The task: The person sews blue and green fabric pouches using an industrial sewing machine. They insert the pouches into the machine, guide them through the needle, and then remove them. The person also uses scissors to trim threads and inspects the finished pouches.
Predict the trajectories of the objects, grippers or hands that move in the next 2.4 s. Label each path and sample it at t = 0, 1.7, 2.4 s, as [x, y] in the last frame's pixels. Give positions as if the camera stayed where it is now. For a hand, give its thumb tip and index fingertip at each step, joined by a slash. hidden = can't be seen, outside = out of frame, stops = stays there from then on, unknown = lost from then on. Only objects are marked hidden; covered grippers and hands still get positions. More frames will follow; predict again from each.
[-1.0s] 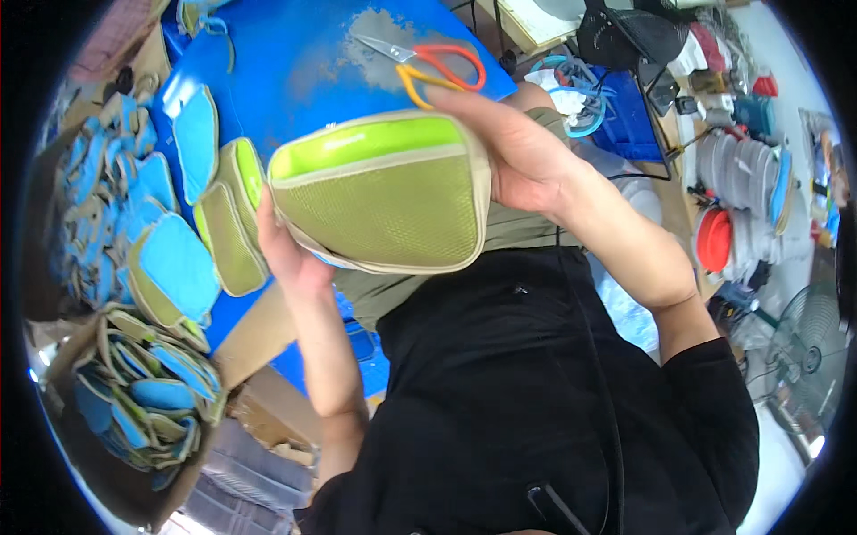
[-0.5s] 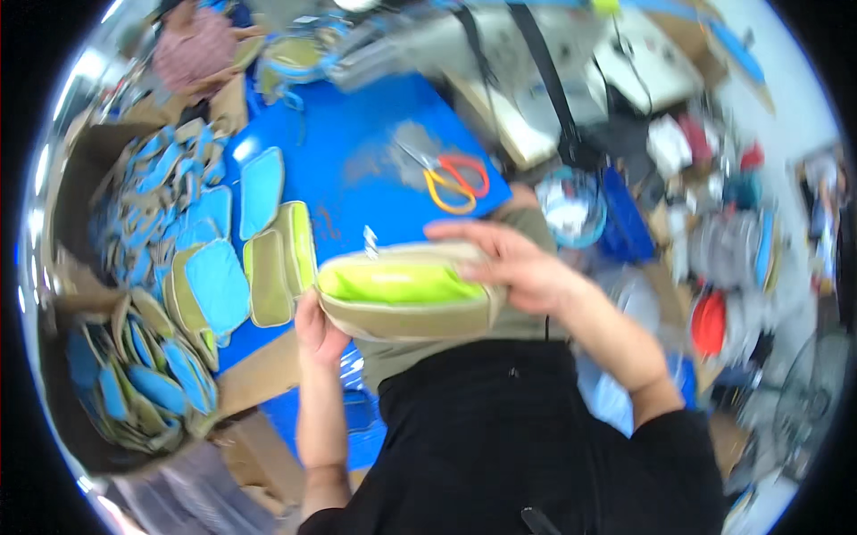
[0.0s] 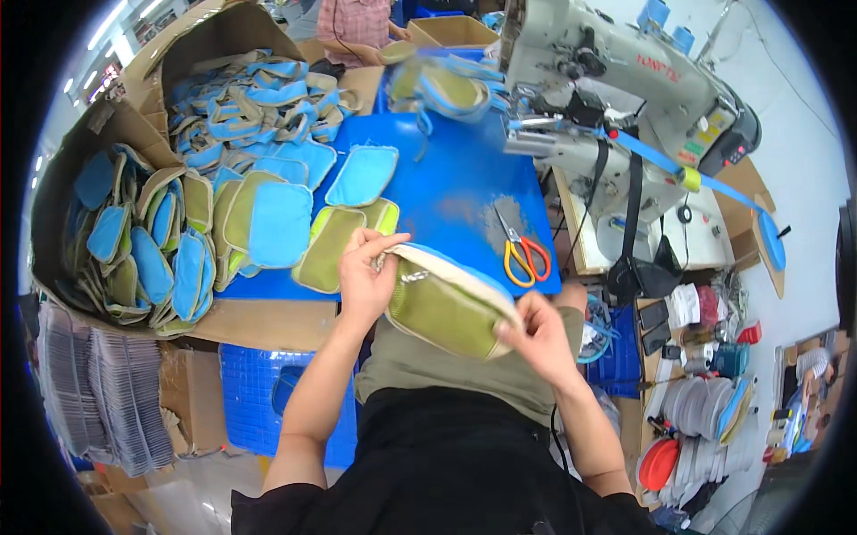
green and blue fabric pouch: [449, 302] [441, 75] [441, 75]
scissors with red and yellow handles: [520, 250] [520, 250] [514, 268]
left hand: [394, 259]/[408, 237] [444, 85]/[418, 42] [509, 148]/[503, 137]
right hand: [505, 320]/[525, 320] [669, 208]/[692, 183] [514, 282]/[518, 249]

